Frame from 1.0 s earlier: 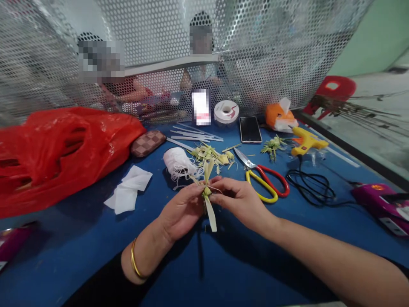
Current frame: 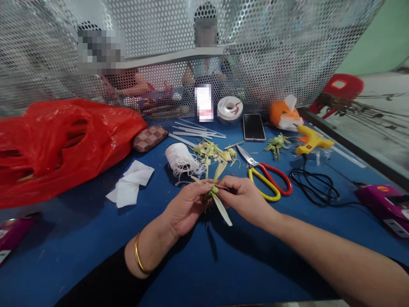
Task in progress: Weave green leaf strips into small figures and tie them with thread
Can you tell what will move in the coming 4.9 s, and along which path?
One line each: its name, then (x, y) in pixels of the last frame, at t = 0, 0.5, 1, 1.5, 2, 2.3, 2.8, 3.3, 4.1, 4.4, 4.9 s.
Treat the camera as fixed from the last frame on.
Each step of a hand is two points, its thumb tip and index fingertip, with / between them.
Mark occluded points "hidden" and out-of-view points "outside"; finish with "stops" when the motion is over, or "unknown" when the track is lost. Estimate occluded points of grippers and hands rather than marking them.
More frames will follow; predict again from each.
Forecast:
woven green leaf figure with long pale blades: (213, 191) (212, 189) (213, 191) (215, 195) (219, 205) (220, 205) (221, 204) (222, 206) (220, 207) (222, 208) (223, 215)
left hand: (213, 186)/(216, 183) (212, 183)/(210, 181) (214, 186)/(212, 186) (217, 189)/(215, 188) (219, 201)/(217, 200) (219, 202)/(220, 200) (217, 198)/(219, 200) (216, 199)/(218, 202) (219, 197)/(220, 202) (220, 198)/(219, 203) (221, 203)/(220, 205)
right hand: (216, 190)/(221, 200) (220, 184)/(222, 188) (216, 183)/(221, 191) (218, 182)/(223, 191) (223, 192)/(226, 200) (220, 194)/(224, 201) (218, 190)/(223, 200) (228, 192)/(230, 199) (228, 201)/(229, 207) (228, 202)/(231, 208) (229, 194)/(232, 203)

